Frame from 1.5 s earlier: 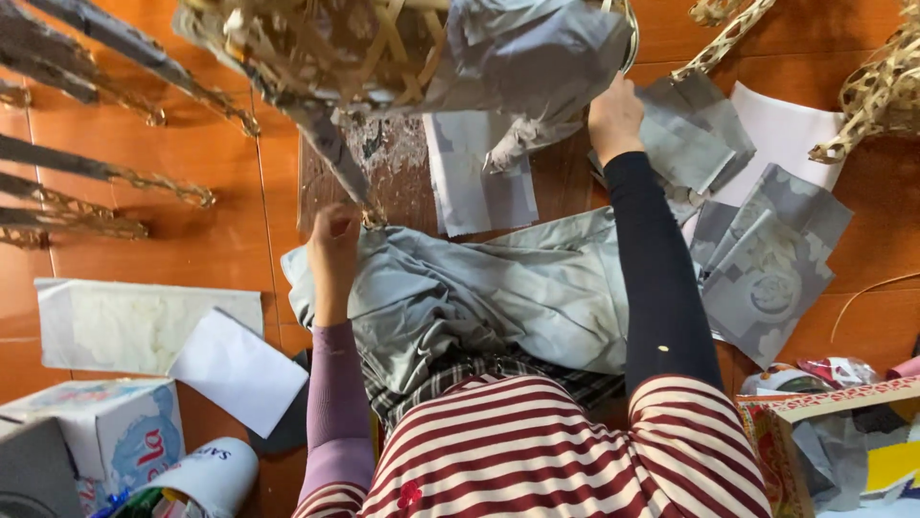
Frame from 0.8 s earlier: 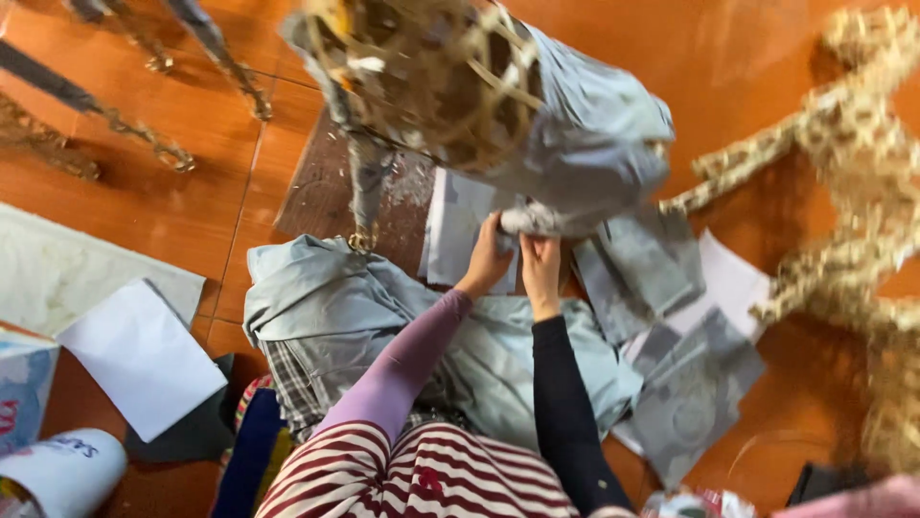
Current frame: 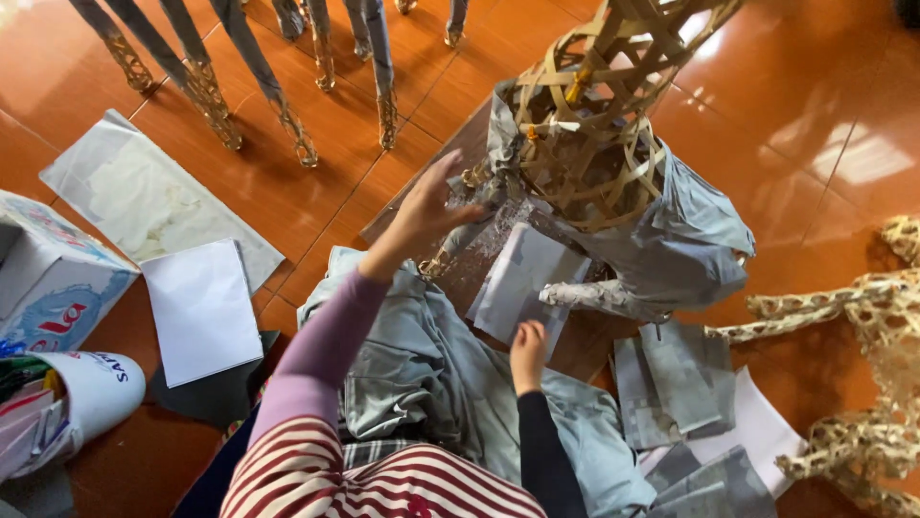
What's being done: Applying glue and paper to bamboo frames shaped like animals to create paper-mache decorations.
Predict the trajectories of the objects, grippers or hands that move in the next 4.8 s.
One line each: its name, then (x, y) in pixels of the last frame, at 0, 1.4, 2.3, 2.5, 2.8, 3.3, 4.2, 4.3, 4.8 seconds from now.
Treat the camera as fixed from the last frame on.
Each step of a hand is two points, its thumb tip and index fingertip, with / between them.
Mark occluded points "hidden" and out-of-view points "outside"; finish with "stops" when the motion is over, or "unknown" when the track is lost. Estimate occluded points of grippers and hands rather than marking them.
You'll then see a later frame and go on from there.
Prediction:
bamboo animal frame covered in grey paper: (618, 173) hidden (602, 13) stops
bare woven bamboo animal frame: (884, 324) (884, 324) (884, 324) (884, 324) outside outside (768, 323) (723, 259) (438, 91)
bare woven bamboo animal frame: outside outside outside outside outside outside outside outside (795, 505)
right hand: (521, 327)/(522, 324) (502, 295)/(514, 273) (578, 306)/(579, 296) (752, 383)/(741, 380) outside outside outside outside (636, 420)/(684, 403)

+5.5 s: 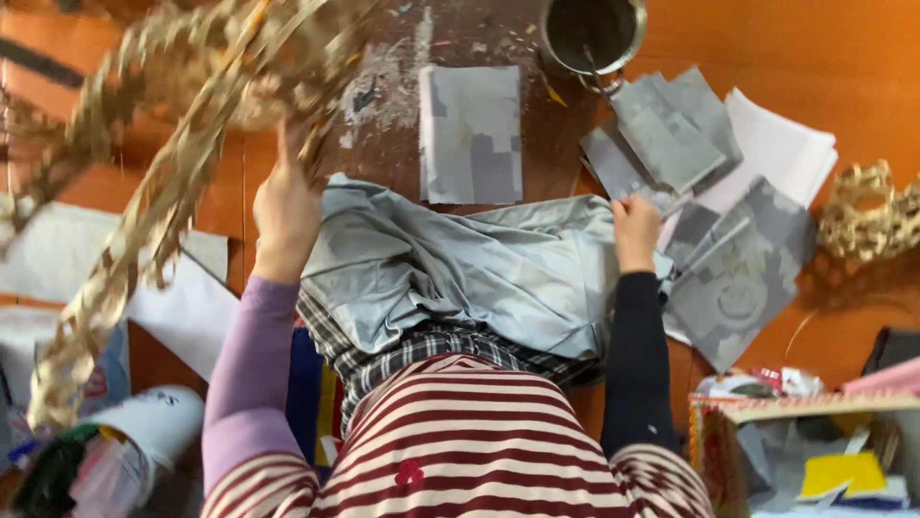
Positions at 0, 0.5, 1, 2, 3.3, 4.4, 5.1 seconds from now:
bare woven bamboo animal frame: (216, 86) (251, 132) (243, 154) stops
grey patterned paper sheet: (664, 134) (664, 134) (678, 139) (488, 154) (473, 137) (481, 135) (481, 135)
thin glue brush: (592, 65) (592, 65) (592, 65) (592, 65) (503, 122) (499, 189) (532, 161)
left hand: (320, 182)/(275, 119) (325, 204)/(275, 158) (430, 258)/(417, 230) (435, 182)/(445, 178) (428, 179)/(433, 172) stops
right hand: (615, 201)/(622, 205) (677, 196)/(673, 195) (707, 176)/(720, 179) (552, 107)/(553, 103) (531, 168)/(523, 142) (525, 224)/(523, 206) (554, 197)/(560, 175)

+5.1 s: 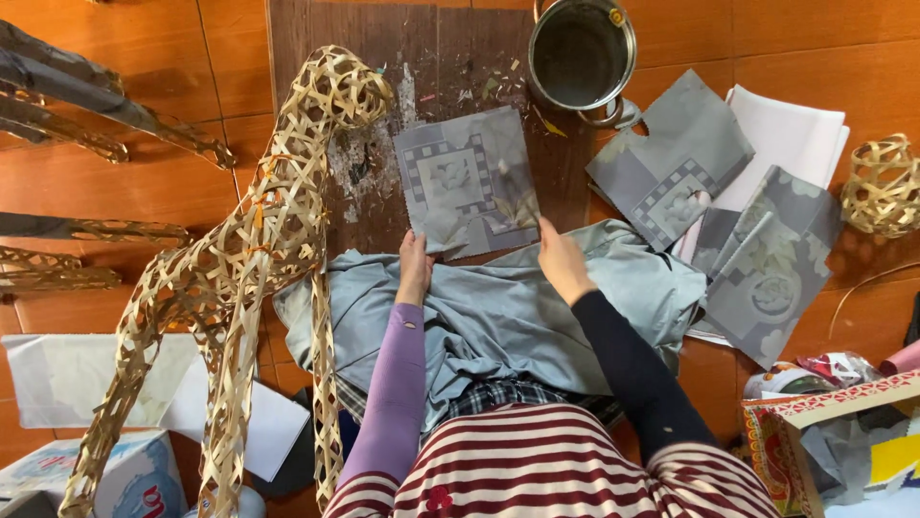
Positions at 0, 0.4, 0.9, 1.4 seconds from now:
thin glue brush: (520, 194) (570, 105) (545, 122) (462, 221)
right hand: (550, 231)/(551, 207) (586, 113)/(582, 106) (550, 143)/(538, 144) (502, 240)/(490, 222)

